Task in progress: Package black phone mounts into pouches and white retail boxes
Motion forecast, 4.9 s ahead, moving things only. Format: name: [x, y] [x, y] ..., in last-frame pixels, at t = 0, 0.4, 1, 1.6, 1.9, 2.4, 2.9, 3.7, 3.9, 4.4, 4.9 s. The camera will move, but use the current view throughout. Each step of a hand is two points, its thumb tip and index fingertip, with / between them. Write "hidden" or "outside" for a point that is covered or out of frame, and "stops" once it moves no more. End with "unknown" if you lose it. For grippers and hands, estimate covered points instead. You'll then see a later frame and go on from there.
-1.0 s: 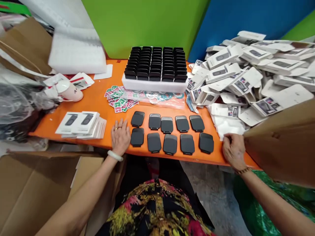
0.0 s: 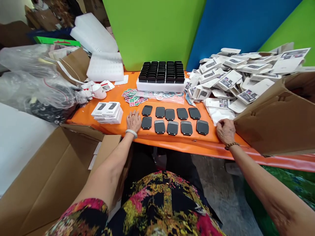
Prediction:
black phone mount: [146, 123] [146, 123] [146, 123] [147, 121] [152, 123] stops
black phone mount: [202, 127] [202, 127] [201, 127] [197, 127] stops
black phone mount: [147, 111] [147, 111] [147, 111] [147, 111] [147, 111] [147, 109] [156, 110] stops
black phone mount: [160, 112] [160, 112] [160, 112] [160, 112] [160, 112] [160, 112] [165, 111] stops
left hand: [139, 116]/[139, 112] [139, 115]/[138, 111] [139, 115]/[138, 111] [151, 124]/[148, 115] [162, 135]/[160, 121] [156, 117]/[152, 107] [170, 117]/[168, 107] [169, 117]/[168, 108] [157, 112]/[155, 106] [150, 117]/[151, 113] [149, 114]/[150, 111]
right hand: [219, 123]/[218, 124] [220, 122]/[219, 122] [194, 132]/[195, 121] [183, 131]/[187, 121] [181, 131]/[185, 121] [190, 118]/[192, 112] [181, 113]/[185, 108] [183, 114]/[186, 108] [190, 112]/[193, 107] [201, 118]/[200, 117] [202, 119]/[201, 117]

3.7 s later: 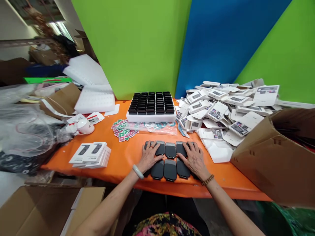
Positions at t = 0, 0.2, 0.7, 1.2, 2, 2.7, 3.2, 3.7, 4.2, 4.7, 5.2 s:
white translucent pouch: hidden hidden hidden hidden hidden hidden hidden hidden hidden [221, 153] [207, 171]
left hand: [163, 155]/[161, 144] [149, 150]/[147, 142] [142, 156]/[143, 150] [141, 154]/[142, 148] unknown
right hand: [178, 152]/[181, 143] [186, 151]/[188, 143] [198, 157]/[197, 153] [199, 158]/[198, 154] [209, 160]/[204, 155] [208, 160]/[203, 155] [208, 157]/[204, 153] [198, 164]/[197, 157] [186, 169]/[186, 159] [226, 162]/[218, 155] [203, 189]/[194, 185]

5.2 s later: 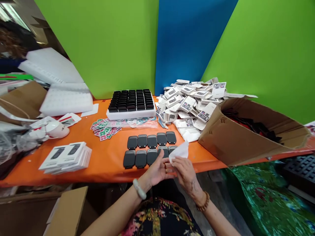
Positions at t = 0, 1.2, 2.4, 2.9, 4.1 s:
black phone mount: [129, 159] [129, 159] [129, 159] [127, 161] [124, 168]
white translucent pouch: [179, 152] [161, 179] [128, 196] [116, 181] [118, 178]
left hand: [162, 149]/[174, 161] [162, 185]/[155, 163] [129, 175]/[128, 180] [115, 188]/[117, 189] [119, 178]/[122, 181]
right hand: [176, 167]/[170, 165] [156, 165]/[162, 169] [141, 171]/[148, 177] [128, 165]/[129, 159] [121, 171]/[126, 166]

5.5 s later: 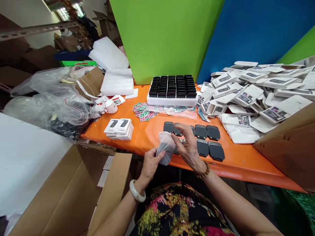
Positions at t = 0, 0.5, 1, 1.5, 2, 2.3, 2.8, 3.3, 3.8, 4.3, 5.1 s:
black phone mount: [165, 151] [159, 148] [150, 135] stops
black phone mount: [176, 143] [176, 143] [176, 143] [176, 143] [176, 143] [176, 143] [176, 143] [176, 145] [175, 146] [179, 148] [182, 153]
white translucent pouch: [165, 148] [158, 147] [149, 135] stops
white translucent pouch: hidden hidden hidden [245, 133] [190, 150] [178, 159] [172, 162] [161, 162] [166, 160] [172, 157] [181, 149]
left hand: [165, 151]/[166, 153] [160, 142]/[156, 141] [151, 130]/[146, 127] [154, 130]/[148, 125] [188, 136]/[190, 142] [182, 147]/[178, 149] [171, 147]/[171, 151] [164, 159]/[163, 161] [167, 159]/[166, 161] [173, 155]/[174, 158] [173, 141]/[173, 141]
right hand: [171, 137]/[170, 132] [161, 140]/[162, 136] [224, 127]/[221, 127] [241, 134]/[237, 135] [188, 165]/[184, 168] [187, 152]/[189, 141] [181, 151]/[182, 159] [177, 149]/[177, 145] [176, 148]/[177, 140] [178, 149]/[183, 148] [186, 142]/[183, 146]

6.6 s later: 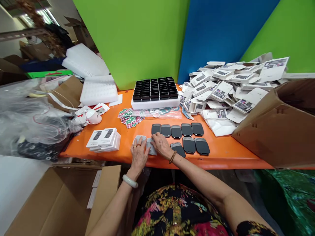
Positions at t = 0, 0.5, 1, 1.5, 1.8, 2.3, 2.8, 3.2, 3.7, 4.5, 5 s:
white translucent pouch: hidden hidden [223, 128] [222, 131] [225, 128] [182, 155] [182, 167] [186, 167] [178, 164] [178, 168] [170, 173]
left hand: [148, 147]/[147, 140] [149, 145]/[146, 139] [164, 147]/[162, 139] [183, 153]/[182, 146] [190, 151]/[188, 147] [186, 149]/[183, 150] [183, 159]/[183, 159] [174, 155]/[177, 156] [172, 151]/[174, 157] [171, 155]/[171, 158] [168, 165]/[165, 169]
right hand: [152, 142]/[151, 141] [214, 128]/[212, 127] [222, 130]/[220, 133] [224, 130]/[219, 127] [219, 132]/[215, 133] [182, 177]/[179, 178] [187, 149]/[186, 152] [183, 150]/[187, 154] [182, 150]/[185, 155] [184, 156]/[184, 163] [175, 165]/[179, 169]

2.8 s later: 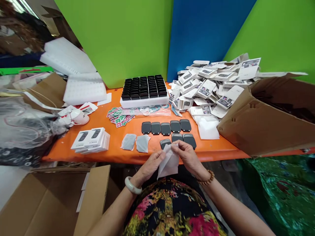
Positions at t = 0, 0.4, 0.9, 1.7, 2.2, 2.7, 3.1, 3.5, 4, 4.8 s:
black phone mount: [165, 144] [165, 144] [165, 144] [165, 144] [165, 144] [167, 148] [166, 142] [166, 152] [166, 151] [162, 151]
white translucent pouch: [168, 162] [172, 162] [165, 160] [165, 163] [158, 169] [158, 162] [159, 155] [159, 152] [157, 148] [160, 151]
left hand: [169, 155]/[171, 155] [162, 152]/[164, 152] [159, 148]/[162, 153] [158, 151]/[159, 155] [156, 162]/[154, 165] [155, 165]/[154, 167] [157, 161]/[157, 163] [161, 158]/[162, 160] [161, 154]/[161, 157] [156, 152]/[155, 156]
right hand: [172, 145]/[172, 148] [169, 146]/[173, 149] [169, 146]/[172, 151] [170, 152]/[171, 158] [163, 161]/[166, 165] [168, 149]/[163, 142] [168, 141]/[171, 140] [164, 151]/[165, 151] [166, 157]/[164, 147] [169, 152]/[169, 146]

